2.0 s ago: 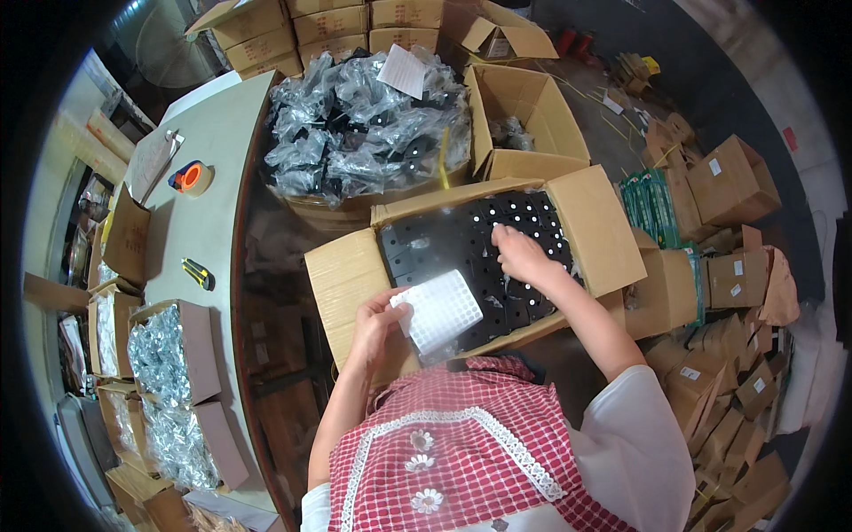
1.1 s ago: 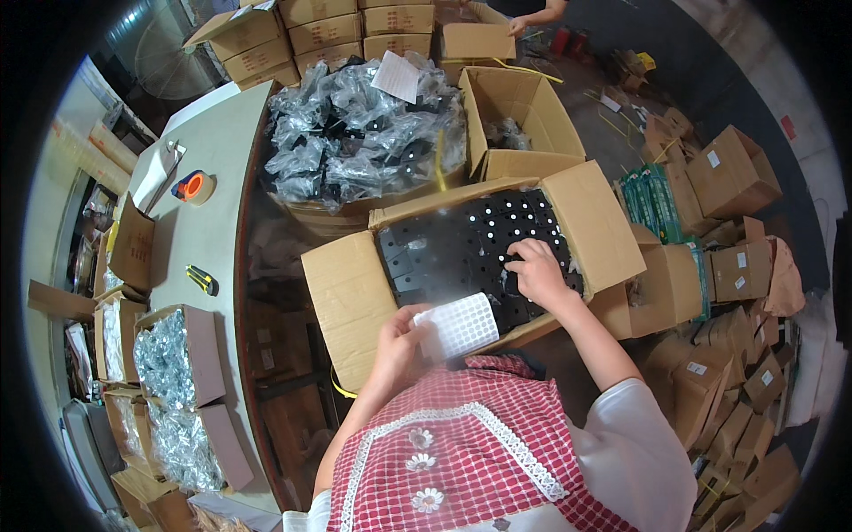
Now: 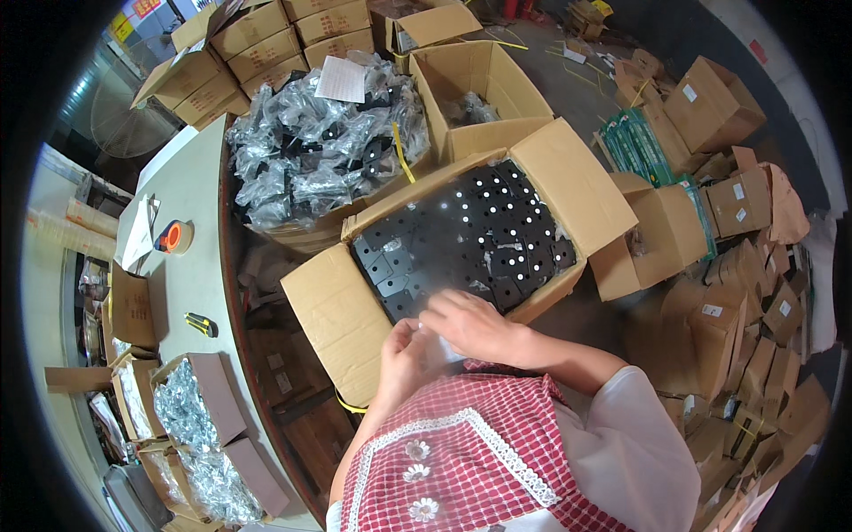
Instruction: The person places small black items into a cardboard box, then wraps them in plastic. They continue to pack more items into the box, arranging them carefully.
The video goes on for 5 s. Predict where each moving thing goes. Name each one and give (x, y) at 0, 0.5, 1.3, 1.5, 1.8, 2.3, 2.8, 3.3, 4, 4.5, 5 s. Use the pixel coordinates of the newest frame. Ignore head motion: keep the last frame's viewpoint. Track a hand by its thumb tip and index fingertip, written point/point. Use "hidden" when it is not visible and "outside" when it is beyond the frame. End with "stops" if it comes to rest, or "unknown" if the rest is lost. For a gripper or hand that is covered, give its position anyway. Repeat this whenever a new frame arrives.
white sheet of round stickers: (443, 347) (442, 347) (429, 323) (431, 324) (432, 325) (430, 324) (427, 329) (418, 333) (369, 312) (396, 300) (583, 328)
left hand: (424, 329)/(428, 326) (420, 328)/(424, 327) (385, 319)/(390, 326) (387, 320)/(391, 326) (387, 323)/(393, 325) (384, 320)/(391, 322) (384, 328)/(389, 331) (372, 335)/(379, 338) (329, 323)/(335, 326) (326, 285)/(331, 278) (199, 222)/(195, 224)
right hand: (442, 329)/(432, 324) (445, 333)/(432, 327) (486, 271)/(489, 266) (491, 253)/(502, 249) (510, 286)/(509, 277) (506, 286)/(510, 276) (493, 296)/(482, 286) (486, 304)/(478, 293) (498, 312)/(485, 284) (404, 294)/(402, 269) (594, 315)/(604, 303)

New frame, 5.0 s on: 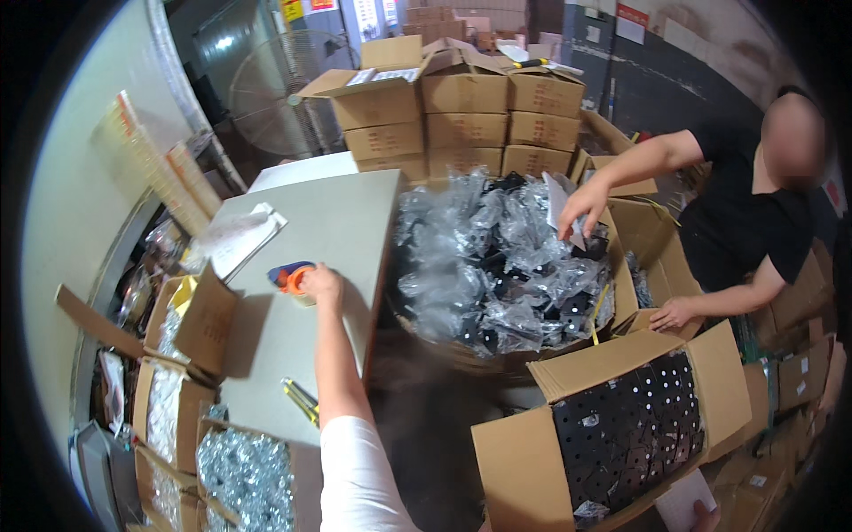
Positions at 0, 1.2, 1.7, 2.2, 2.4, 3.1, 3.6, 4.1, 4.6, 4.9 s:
white sheet of round stickers: (684, 501) (735, 438) (721, 442) (679, 470) (660, 485) (639, 514) (588, 512) (594, 512) (609, 515) (610, 513)
orange and blue tape dispenser: (296, 279) (703, 194) hidden hidden hidden hidden hidden hidden hidden hidden
left hand: (328, 273)/(320, 272) (653, 266)/(672, 253) (623, 503)/(640, 476) (627, 475)/(626, 461) (632, 474)/(632, 465) (619, 493)/(614, 489) (554, 508)/(552, 503) (559, 512)/(557, 506) (595, 513)/(593, 502) (602, 512)/(592, 496)
right hand: (699, 492)/(705, 482) (748, 439)/(748, 431) (734, 446)/(734, 433) (694, 467)/(699, 445) (674, 483)/(680, 457) (649, 484)/(654, 479) (630, 448)/(635, 445) (639, 443)/(645, 434) (619, 503)/(619, 494) (632, 500)/(630, 485)

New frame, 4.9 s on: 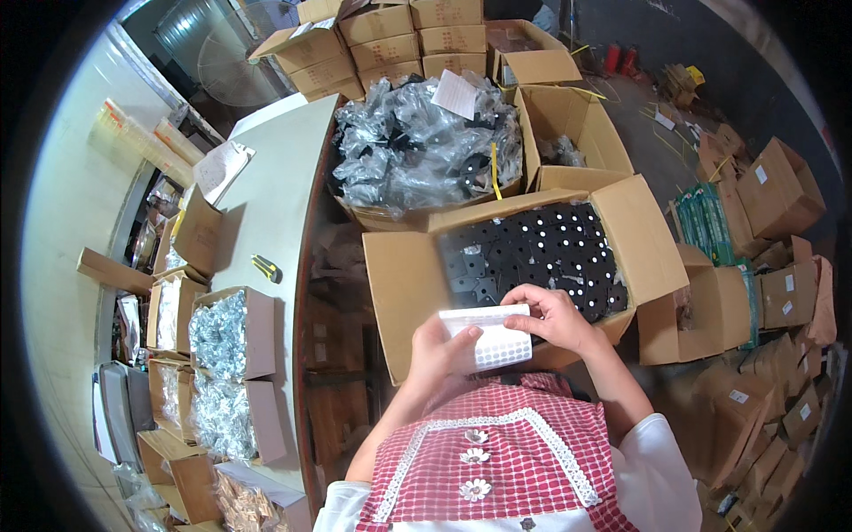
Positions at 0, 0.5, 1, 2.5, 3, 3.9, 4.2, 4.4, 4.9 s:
white sheet of round stickers: (487, 336) (492, 344) (482, 347) (462, 337) (462, 335) (463, 335) (465, 334) (465, 334) (472, 327)
left hand: (475, 330)/(470, 317) (476, 333)/(476, 323) (466, 331)/(464, 326) (440, 321)/(444, 315) (441, 321)/(444, 316) (443, 320)/(446, 315) (444, 321)/(447, 314) (444, 320)/(447, 314) (455, 315)/(455, 309)
right hand: (508, 323)/(506, 308) (512, 321)/(512, 314) (505, 317)/(504, 312) (534, 274)/(535, 273) (536, 254)/(543, 248) (524, 228)/(517, 217) (520, 225)/(508, 216) (519, 226)/(510, 214) (510, 253)/(514, 243)

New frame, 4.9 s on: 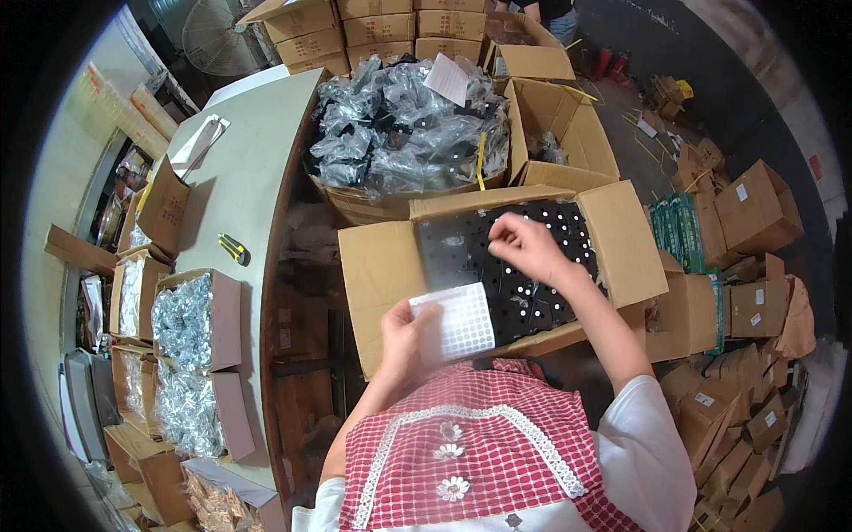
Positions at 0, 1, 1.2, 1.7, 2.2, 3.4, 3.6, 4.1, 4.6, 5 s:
white sheet of round stickers: (453, 322) (448, 327) (450, 327) (452, 327) (454, 326) (467, 339) (470, 344) (464, 336) stops
left hand: (435, 309)/(435, 302) (428, 312)/(431, 309) (428, 313)/(433, 308) (431, 312)/(435, 308) (434, 313)/(437, 309) (447, 318)/(449, 319) (449, 324)/(450, 325) (441, 325)/(448, 322) stops
right hand: (496, 248)/(501, 238) (496, 239)/(498, 237) (490, 241)/(493, 240) (479, 219)/(481, 214) (469, 212)/(462, 200) (448, 312)/(445, 303) (450, 316)/(446, 309) (474, 279)/(474, 274) (492, 258)/(496, 255) (491, 269)/(492, 261)

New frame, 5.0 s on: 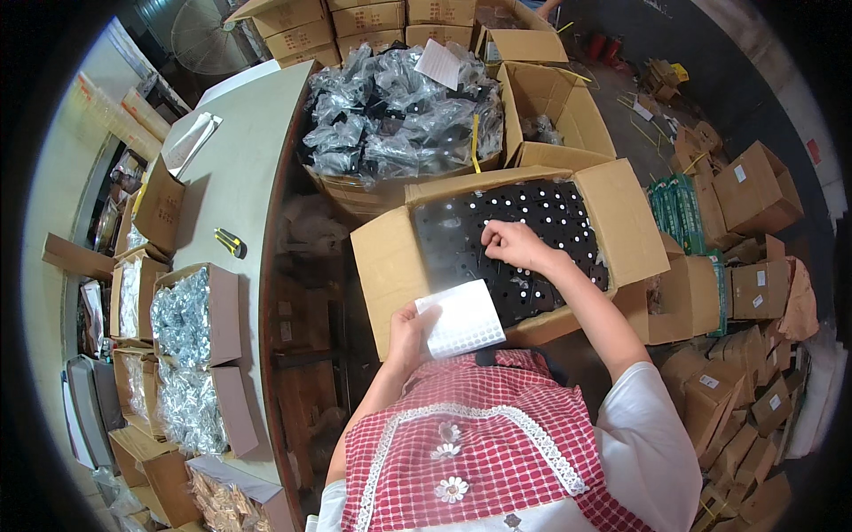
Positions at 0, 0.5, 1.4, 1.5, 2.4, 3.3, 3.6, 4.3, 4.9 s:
white sheet of round stickers: (461, 319) (458, 319) (435, 318) (436, 319) (438, 326) (439, 326) (439, 326) (442, 327) (474, 338)
left hand: (437, 309)/(441, 302) (433, 309)/(436, 303) (407, 312)/(412, 301) (407, 313)/(412, 302) (411, 317)/(415, 308) (412, 317)/(416, 309) (413, 318)/(416, 309) (414, 318)/(418, 310) (449, 319)/(457, 321)
right hand: (489, 250)/(490, 242) (487, 250)/(491, 237) (489, 271)/(480, 262) (485, 272)/(476, 263) (735, 480)/(665, 511) (754, 464)/(695, 522) (743, 469)/(679, 523) (713, 470)/(668, 511) (452, 310)/(449, 298)

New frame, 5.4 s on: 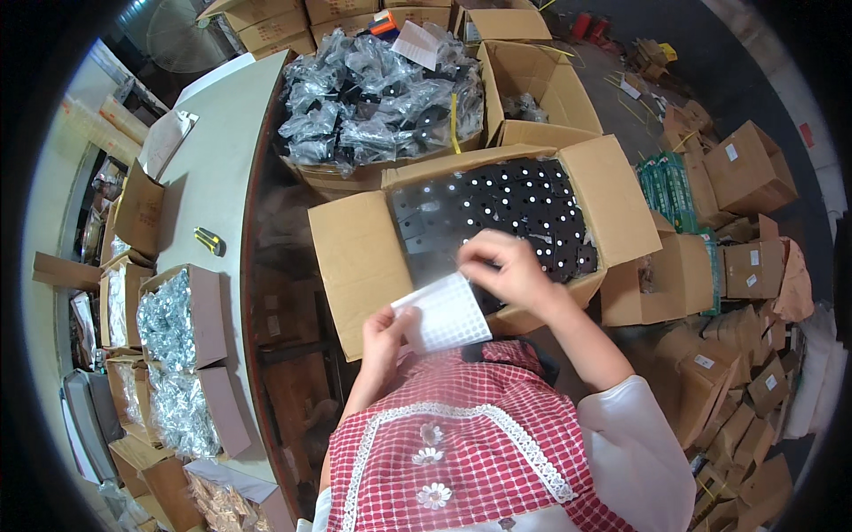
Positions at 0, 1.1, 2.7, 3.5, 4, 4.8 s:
white sheet of round stickers: (443, 314) (436, 316) (417, 313) (404, 310) (403, 309) (411, 309)
left hand: (411, 312)/(417, 309) (400, 314)/(404, 304) (387, 306)/(385, 297) (372, 302)/(379, 292) (375, 304)/(378, 295) (385, 303)/(387, 293)
right hand: (466, 270)/(466, 263) (459, 290)/(455, 273) (481, 271)/(481, 266) (484, 291)/(495, 286) (458, 275)/(458, 266) (456, 245)/(442, 238)

